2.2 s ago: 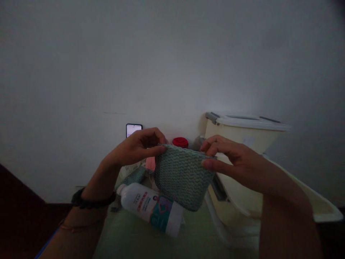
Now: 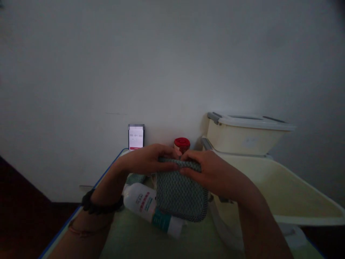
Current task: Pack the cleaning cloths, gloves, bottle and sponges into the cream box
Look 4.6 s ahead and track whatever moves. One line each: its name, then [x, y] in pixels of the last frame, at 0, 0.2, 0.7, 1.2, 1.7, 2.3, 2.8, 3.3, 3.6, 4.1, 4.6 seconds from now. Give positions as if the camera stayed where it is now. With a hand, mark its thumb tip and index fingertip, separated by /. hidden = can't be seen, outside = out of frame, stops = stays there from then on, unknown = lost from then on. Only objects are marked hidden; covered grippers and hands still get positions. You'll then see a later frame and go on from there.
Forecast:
green cleaning cloth with checked trim: [181, 191] [181, 193] [179, 189] [177, 186] [177, 184] [177, 185] [174, 185] [172, 182] [172, 185] [173, 185] [184, 164]
left hand: [177, 169]/[184, 167] [179, 169]/[184, 169] [175, 167]/[182, 169] [180, 163]/[179, 161] [167, 162]/[173, 156] [172, 171]/[180, 165] [170, 169]/[177, 166] [172, 167]/[174, 166] [175, 166]/[177, 165] [175, 166]/[179, 165] [169, 166]/[175, 156]
right hand: [182, 170]/[178, 167] [182, 171]/[179, 167] [185, 167]/[184, 167] [179, 169]/[185, 161] [181, 174]/[176, 167] [185, 172]/[180, 168] [196, 159]/[190, 166] [189, 169]/[183, 155] [189, 163]/[180, 159] [190, 162]/[185, 170] [200, 142]/[196, 146]

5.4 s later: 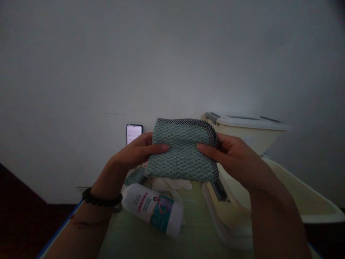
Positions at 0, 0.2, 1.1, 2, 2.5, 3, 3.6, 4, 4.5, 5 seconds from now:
green cleaning cloth with checked trim: [183, 150] [180, 150] [176, 156] [175, 156] [176, 159] [181, 171] [180, 161] [180, 169] [208, 189] [274, 178]
left hand: [169, 148]/[174, 144] [167, 146]/[172, 141] [155, 149]/[156, 156] [172, 174]/[175, 170] [175, 176]/[181, 166] [177, 158]/[179, 156] [177, 140]/[172, 145] [177, 148]/[173, 155] [196, 147]/[188, 163] [202, 182]/[226, 170]
right hand: [198, 147]/[190, 141] [198, 156]/[187, 143] [207, 172]/[191, 167] [190, 151]/[189, 140] [187, 150]/[188, 141] [185, 158]/[185, 148] [179, 168]/[179, 162] [181, 177]/[182, 178] [195, 168]/[193, 165] [259, 160]/[253, 157]

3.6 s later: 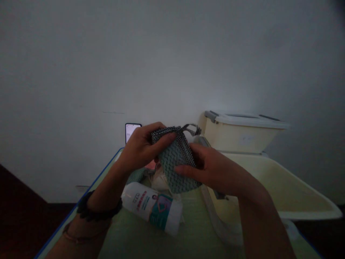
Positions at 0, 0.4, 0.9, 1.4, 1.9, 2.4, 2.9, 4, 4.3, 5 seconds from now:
green cleaning cloth with checked trim: [178, 159] [178, 167] [206, 186] [273, 175] [259, 179] [210, 153] [174, 151] [172, 159] [170, 159] [184, 173]
open cream plastic box: [270, 190] [270, 190] [270, 190] [270, 190] [279, 196] [195, 151] [187, 148] [196, 167] [200, 167] [219, 180]
left hand: [175, 138]/[170, 143] [175, 146]/[171, 153] [194, 145]/[186, 161] [200, 180]/[225, 168] [225, 172]/[221, 170] [160, 140]/[162, 141] [149, 129]/[157, 139] [164, 146]/[163, 157] [156, 140]/[156, 152] [166, 148]/[165, 157]
right hand: [177, 166]/[177, 161] [179, 175]/[180, 176] [193, 165]/[191, 163] [257, 157]/[251, 154] [249, 162]/[245, 161] [209, 135]/[207, 132] [173, 141]/[175, 135] [173, 151]/[176, 155] [174, 155]/[177, 160] [193, 186]/[209, 197]

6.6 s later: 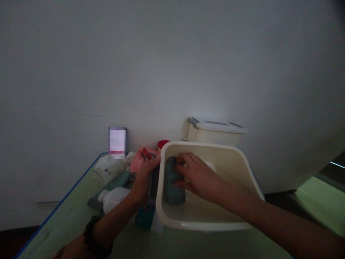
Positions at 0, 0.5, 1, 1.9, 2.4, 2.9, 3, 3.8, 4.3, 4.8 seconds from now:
green cleaning cloth with checked trim: [174, 181] [176, 182] [175, 183] [202, 176] stops
open cream plastic box: [208, 186] hidden hidden [250, 193] [218, 182] stops
green cleaning cloth with checked trim: [114, 184] [114, 184] [114, 184] [114, 184] [114, 184] [116, 182] [131, 171] [151, 161] [153, 153] [149, 165]
right hand: [177, 187]/[174, 173] [182, 184]/[187, 190] [184, 173]/[186, 180] [204, 165]/[204, 173] [150, 170]/[148, 175] unknown

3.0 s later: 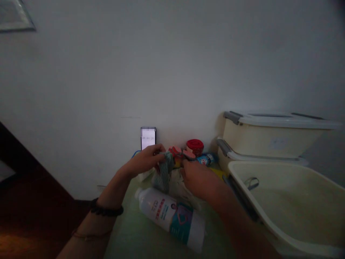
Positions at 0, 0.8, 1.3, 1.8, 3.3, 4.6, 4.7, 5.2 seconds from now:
green cleaning cloth with checked trim: [163, 171] [185, 163] [187, 153] [183, 167] [182, 165] [185, 165] [184, 164] [176, 164]
left hand: [165, 159]/[163, 158] [166, 149]/[166, 145] [184, 157]/[180, 145] [180, 156]/[179, 160] [166, 141]/[169, 144] unknown
right hand: [182, 170]/[178, 167] [193, 143]/[192, 138] [189, 142]/[190, 141] [182, 154]/[178, 152] [209, 151]/[203, 151] [225, 121]/[218, 123] [221, 124]/[218, 121] [201, 153]/[199, 135]

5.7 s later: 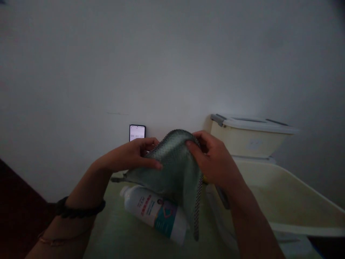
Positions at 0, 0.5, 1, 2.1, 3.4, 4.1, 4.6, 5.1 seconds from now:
green cleaning cloth with checked trim: [174, 170] [178, 171] [166, 159] [175, 162] [173, 164] [178, 160] [185, 165] [182, 166]
left hand: [162, 162]/[162, 155] [159, 138]/[156, 148] [165, 148]/[168, 143] [164, 138]/[158, 136] [155, 143]/[152, 141] [154, 129]/[149, 129] [165, 141]/[159, 127] [166, 142]/[166, 136]
right hand: [187, 142]/[185, 144] [193, 143]/[191, 141] [161, 171]/[166, 168] [185, 144]/[190, 144] [188, 151]/[193, 152] [207, 131]/[215, 126] [211, 125]/[208, 122] [208, 131]/[201, 122]

